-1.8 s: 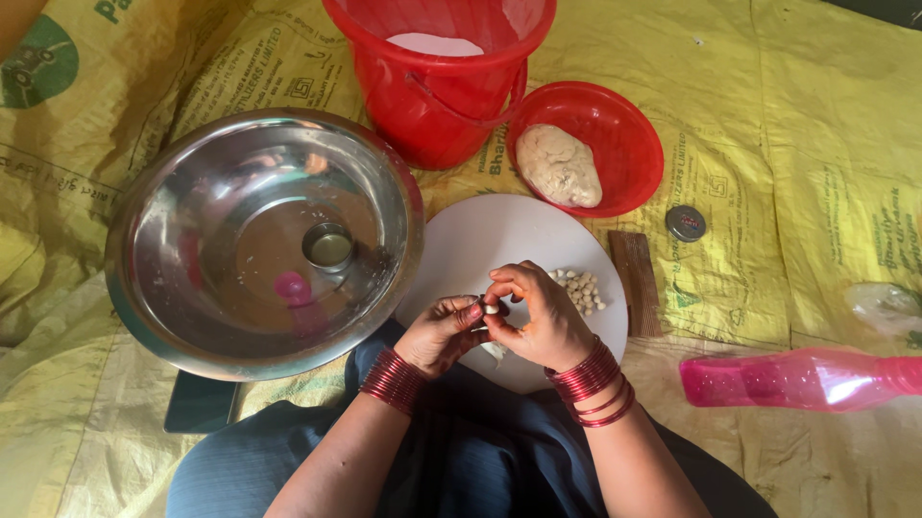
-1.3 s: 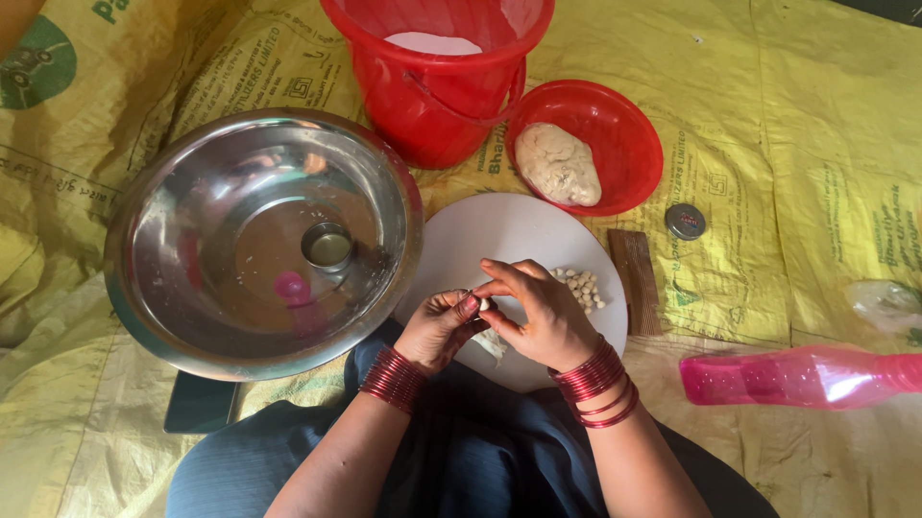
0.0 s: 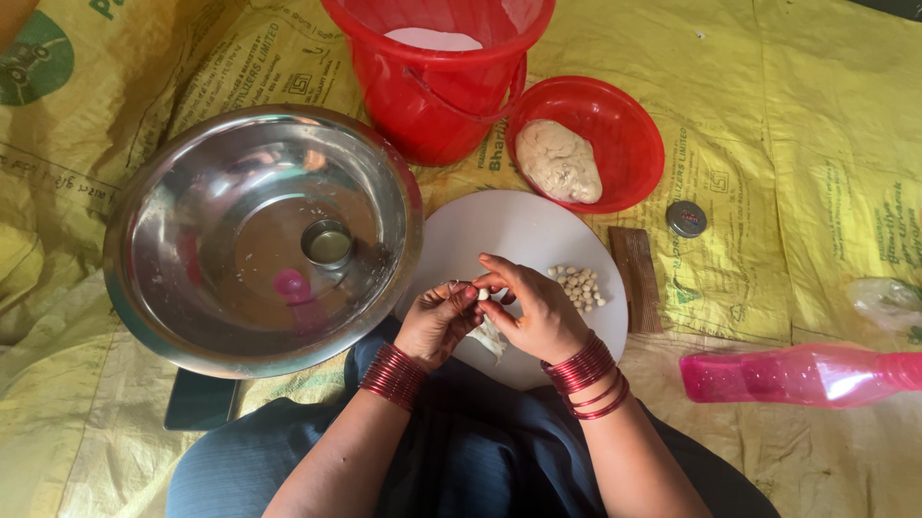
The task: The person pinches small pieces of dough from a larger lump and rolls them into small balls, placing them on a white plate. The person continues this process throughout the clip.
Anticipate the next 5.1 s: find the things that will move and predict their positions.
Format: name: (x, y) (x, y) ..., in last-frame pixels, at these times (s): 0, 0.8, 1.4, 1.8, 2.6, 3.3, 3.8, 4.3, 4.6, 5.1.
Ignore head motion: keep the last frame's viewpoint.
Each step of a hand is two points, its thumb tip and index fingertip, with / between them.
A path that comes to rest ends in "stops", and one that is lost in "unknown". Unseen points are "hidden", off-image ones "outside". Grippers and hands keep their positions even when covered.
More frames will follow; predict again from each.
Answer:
small flattened dough lump: (487, 335) (487, 335) (487, 335) (487, 335) (487, 335) (471, 314) (486, 325) stops
tiny dough ball: hidden hidden hidden hidden hidden (494, 328) (489, 306) (485, 300) (478, 293) (472, 297)
left hand: (466, 291)/(473, 289) (477, 298)/(487, 302) (474, 296)/(484, 298) (477, 297)/(477, 301) (473, 301)/(468, 296) (482, 347)/(482, 334) (484, 308)/(478, 305) (479, 298)/(478, 298) (461, 289)/(472, 293) (462, 292)/(463, 290)
right hand: (485, 302)/(484, 253) (496, 298)/(510, 254) (593, 270)/(589, 270) (571, 281)/(580, 280) (482, 313)/(481, 300) (494, 328)/(493, 328) (495, 305)/(486, 304) (486, 305)/(484, 294) (485, 297)/(481, 288) (474, 301)/(477, 289)

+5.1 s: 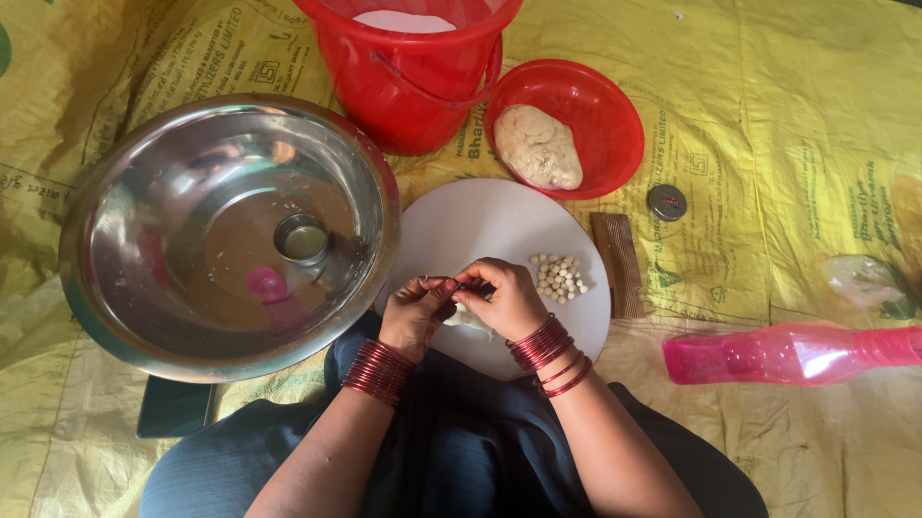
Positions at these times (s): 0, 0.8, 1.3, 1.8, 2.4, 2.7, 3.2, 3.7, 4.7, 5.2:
small flattened dough lump: (467, 317) (467, 317) (467, 317) (467, 317) (468, 308) (464, 300) (461, 296) (459, 298) (468, 314) (468, 314)
tiny dough ball: hidden hidden hidden hidden hidden hidden hidden (478, 296) (464, 277) (461, 274)
left hand: (445, 284)/(446, 282) (439, 282)/(465, 291) (452, 288)/(467, 285) (447, 279)/(460, 285) (463, 331)/(467, 310) (465, 342)/(471, 307) (471, 341)/(467, 294) (471, 353)/(476, 294) (457, 286)/(462, 276) (456, 285)/(457, 272)
right hand: (458, 293)/(460, 281) (454, 300)/(460, 287) (459, 300)/(454, 280) (463, 287)/(459, 271) (517, 275)/(525, 271) (478, 326)/(490, 310) (482, 302)/(483, 294) (477, 312)/(490, 290) (478, 275)/(473, 271) (472, 277)/(468, 271)

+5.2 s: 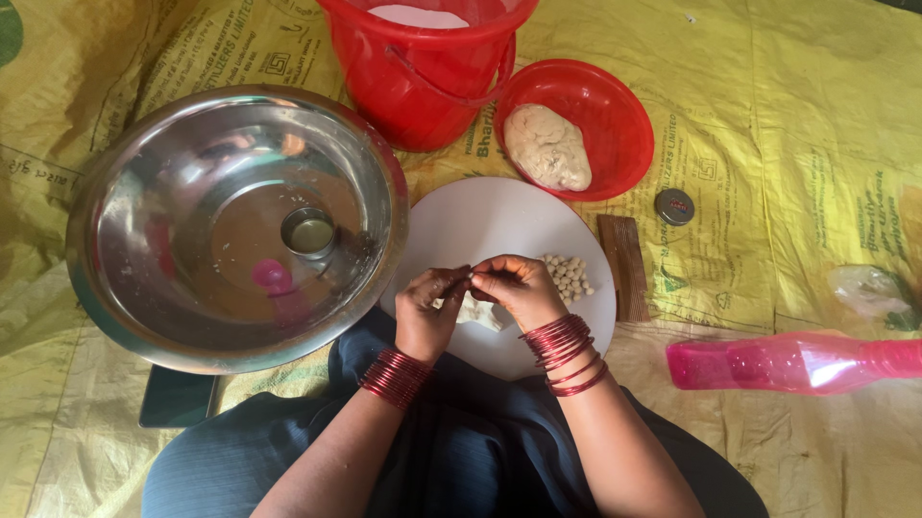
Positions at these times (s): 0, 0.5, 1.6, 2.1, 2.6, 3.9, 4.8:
small flattened dough lump: (475, 311) (475, 311) (475, 311) (475, 311) (475, 311) (475, 304) (462, 296)
left hand: (465, 284)/(468, 271) (469, 287)/(469, 270) (465, 293)/(472, 289) (469, 286)/(476, 296) (465, 285)/(474, 289) (455, 286)/(448, 292) (471, 343)/(471, 340)
right hand: (481, 276)/(477, 270) (488, 276)/(483, 269) (480, 295)/(472, 259) (477, 298)/(471, 253) (476, 294)/(471, 244) (545, 266)/(552, 263) (478, 306)/(487, 300)

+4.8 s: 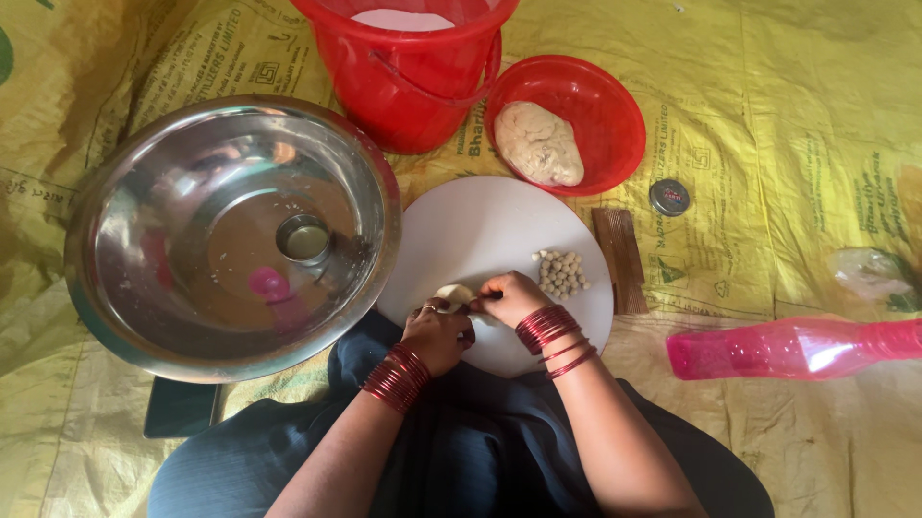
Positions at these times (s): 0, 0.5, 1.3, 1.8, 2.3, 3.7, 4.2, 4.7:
tiny dough ball: hidden (480, 298) (466, 286) (464, 281) (465, 284) hidden hidden hidden
left hand: (468, 344)/(468, 341) (468, 340)/(469, 332) (458, 296)/(457, 282) (459, 291)/(458, 280) (460, 294)/(465, 284) (460, 306)/(452, 301) (452, 310)/(450, 292) (472, 343)/(469, 335)
right hand: (473, 307)/(483, 301) (490, 296)/(481, 300) (479, 281)/(475, 280) (475, 285)/(469, 278) (477, 289)/(477, 271) (472, 309)/(471, 295) (559, 264)/(557, 253) (479, 293)/(483, 291)

